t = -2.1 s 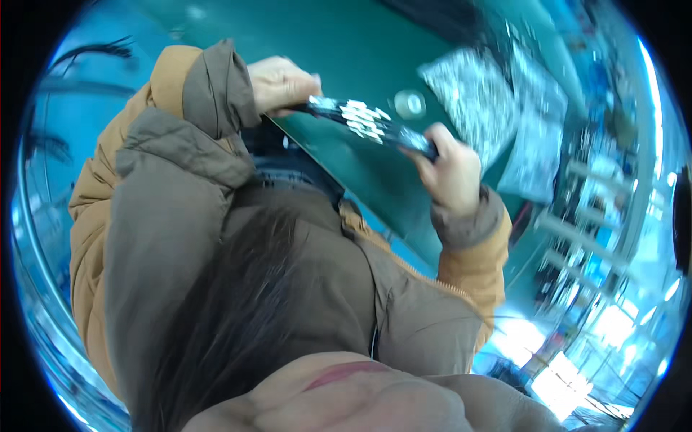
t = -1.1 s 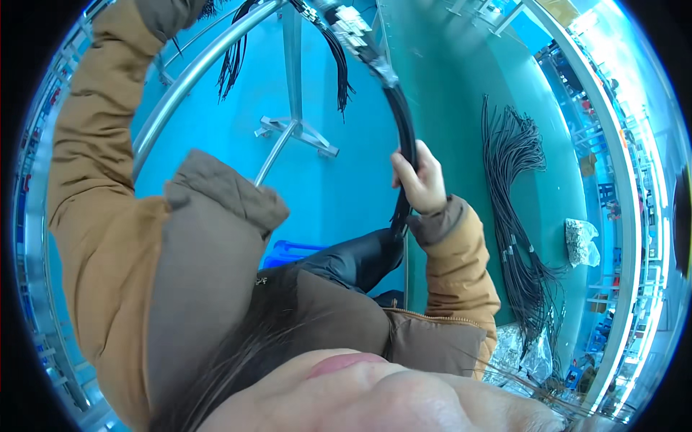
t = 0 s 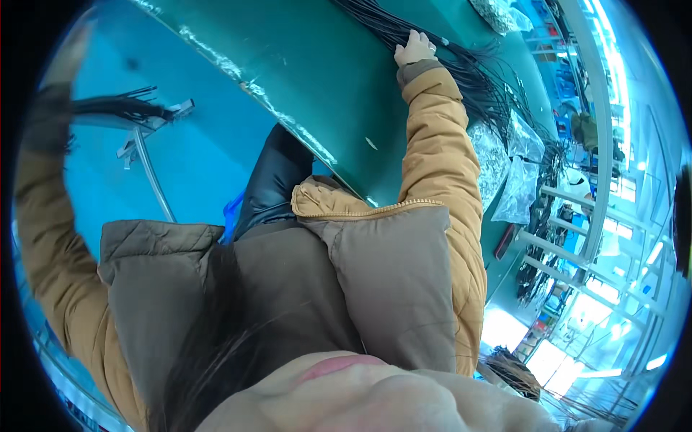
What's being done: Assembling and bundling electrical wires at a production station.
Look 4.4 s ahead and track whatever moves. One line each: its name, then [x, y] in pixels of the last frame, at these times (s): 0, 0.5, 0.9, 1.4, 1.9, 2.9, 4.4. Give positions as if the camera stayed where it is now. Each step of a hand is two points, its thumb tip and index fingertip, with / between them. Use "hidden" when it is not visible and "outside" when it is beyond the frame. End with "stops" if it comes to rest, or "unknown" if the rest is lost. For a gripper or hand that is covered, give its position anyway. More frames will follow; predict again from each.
bundle of plain black cables: [438, 40] [418, 40] [448, 38] [399, 159] [379, 137] [376, 166] [390, 157]
strip of clear tape: [446, 42] [445, 44] [484, 48] [429, 175] [414, 171] [413, 192] [421, 187]
left hand: [99, 29]/[104, 16] [415, 44]/[420, 37] [448, 39]/[443, 30] [387, 161]/[392, 150] [381, 161]/[374, 145] [378, 163]/[391, 164] [395, 161]/[395, 155]
right hand: [396, 45]/[411, 29] [442, 48]/[443, 39] [491, 63]/[501, 56] [418, 194]/[435, 175] [401, 173]/[406, 169] [412, 161]/[405, 164] [401, 189]/[407, 190]

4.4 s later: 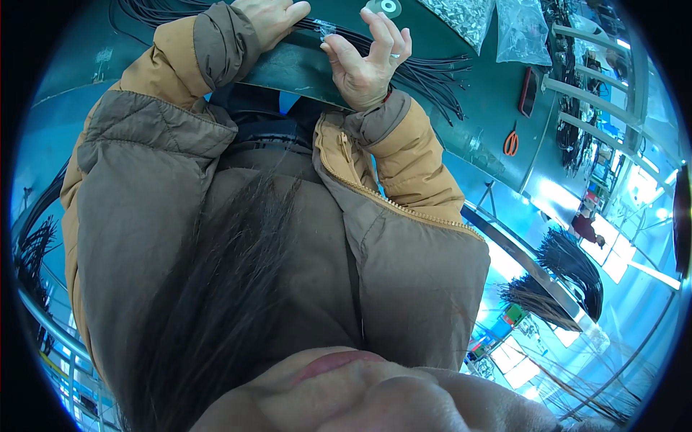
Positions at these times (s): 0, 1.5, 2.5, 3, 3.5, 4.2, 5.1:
bundle of plain black cables: [314, 25] [288, 42] [299, 51] [312, 30] [313, 9] [304, 30] [317, 43]
strip of clear tape: [324, 29] [296, 45] [308, 57] [323, 32] [331, 13] [329, 15] [486, 33]
left hand: [294, 22]/[290, 15] [267, 30]/[286, 19] [271, 34]/[293, 22] [295, 34]/[295, 21] [293, 17]/[295, 4] [298, 43]/[315, 17] [291, 46]/[323, 21]
right hand: [321, 48]/[326, 45] [295, 33]/[289, 59] [298, 45]/[290, 64] [335, 50]/[325, 48] [312, 48]/[317, 47] outside [497, 21]/[491, 21]

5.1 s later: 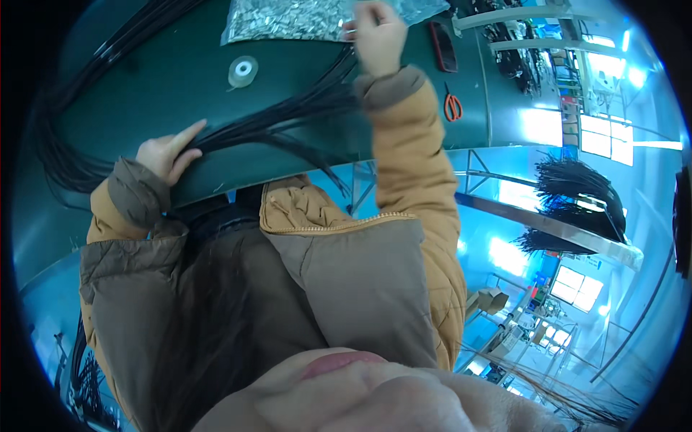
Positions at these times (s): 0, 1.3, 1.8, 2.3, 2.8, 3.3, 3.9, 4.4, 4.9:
bundle of plain black cables: [211, 139] [214, 157] [206, 171] [208, 169] [208, 170] [207, 164] [214, 147] [137, 118] [146, 128]
strip of clear tape: [351, 26] hidden hidden [371, 39] hidden hidden hidden hidden hidden
left hand: [194, 155]/[204, 119] [197, 171]/[195, 139] [189, 185]/[184, 154] [189, 185]/[186, 152] [186, 188]/[184, 153] [190, 177]/[188, 145] [180, 174]/[172, 157] [46, 168]/[47, 150] [47, 177]/[52, 146]
right hand: [353, 6]/[348, 10] outside outside [383, 35]/[388, 33] outside outside [292, 126]/[295, 114] [290, 125]/[289, 109] [280, 109]/[274, 98]

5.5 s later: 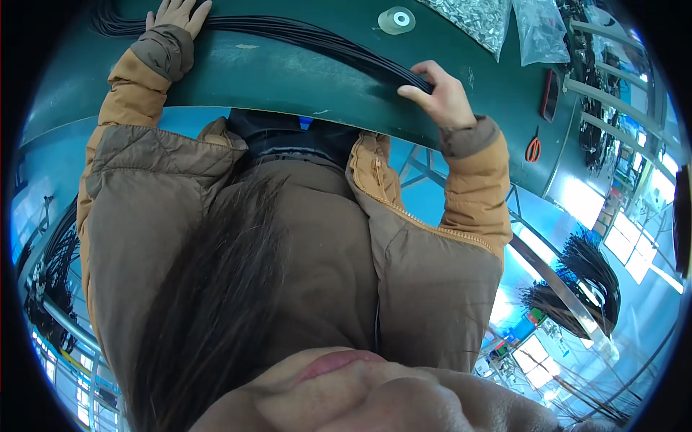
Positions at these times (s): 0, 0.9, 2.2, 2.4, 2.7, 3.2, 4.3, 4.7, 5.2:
bundle of plain black cables: [270, 27] [261, 36] [270, 38] [271, 39] [265, 40] [266, 42] [264, 41] [284, 26] [282, 27]
left hand: [204, 5]/outside [210, 20]/outside [220, 32]/outside [220, 35]/outside unknown
right hand: [401, 87]/[411, 73] [361, 75]/[384, 49] [408, 72]/[408, 54] [341, 68]/[366, 37] [364, 91]/[375, 73] [378, 100]/[395, 65] [356, 87]/[375, 49] [371, 63]/[394, 30] [364, 50]/[398, 19]

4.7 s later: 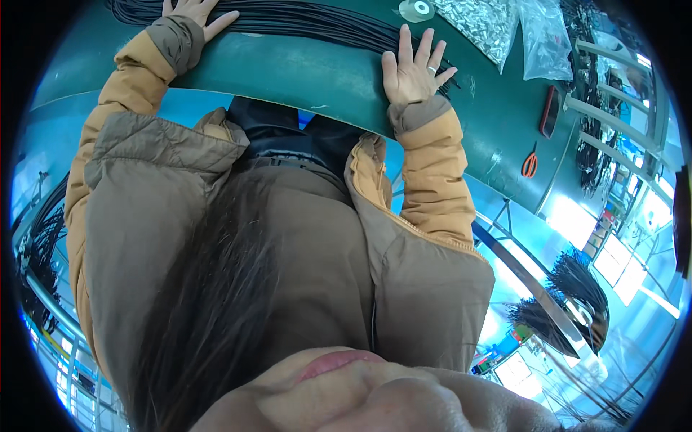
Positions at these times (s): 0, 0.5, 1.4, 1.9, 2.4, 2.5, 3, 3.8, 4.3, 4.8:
handful of small metal sleeves: hidden hidden hidden outside [502, 1] [500, 1] [512, 67] [463, 107] [461, 110] [444, 118]
single black cable: hidden hidden hidden hidden hidden hidden [233, 57] [233, 57] [233, 57] [276, 52]
right hand: [374, 64]/[400, 35] [369, 50]/[405, 23] outside outside outside [520, 3]/outside [526, 58]/[519, 55] [477, 93]/[469, 92] [475, 95]/[463, 86] [452, 96]/[447, 93]

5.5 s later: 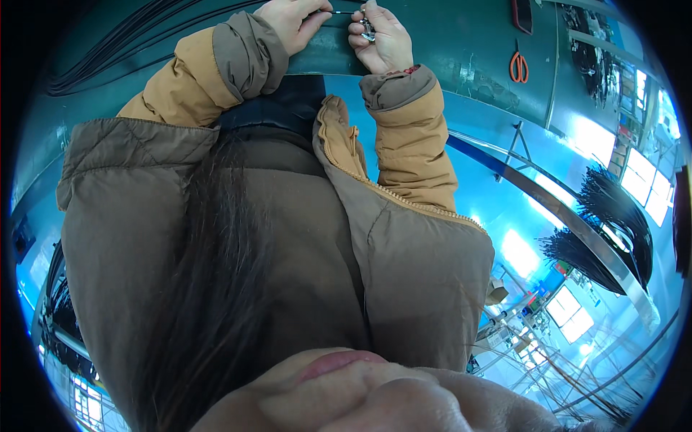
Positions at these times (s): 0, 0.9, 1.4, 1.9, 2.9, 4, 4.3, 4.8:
handful of small metal sleeves: [368, 30] [358, 35] [362, 29] [364, 28] [354, 30] [399, 56] [410, 63] hidden
single black cable: [164, 58] [163, 59] [162, 62] [162, 62] [160, 64] [187, 57] stops
right hand: [370, 4]/[364, 12] [349, 7]/[346, 13] [359, 6]/[356, 4] [359, 6]/[359, 2] outside/[344, 4] [391, 49]/[391, 52] [398, 40]/[395, 46] [325, 37]/[328, 34]

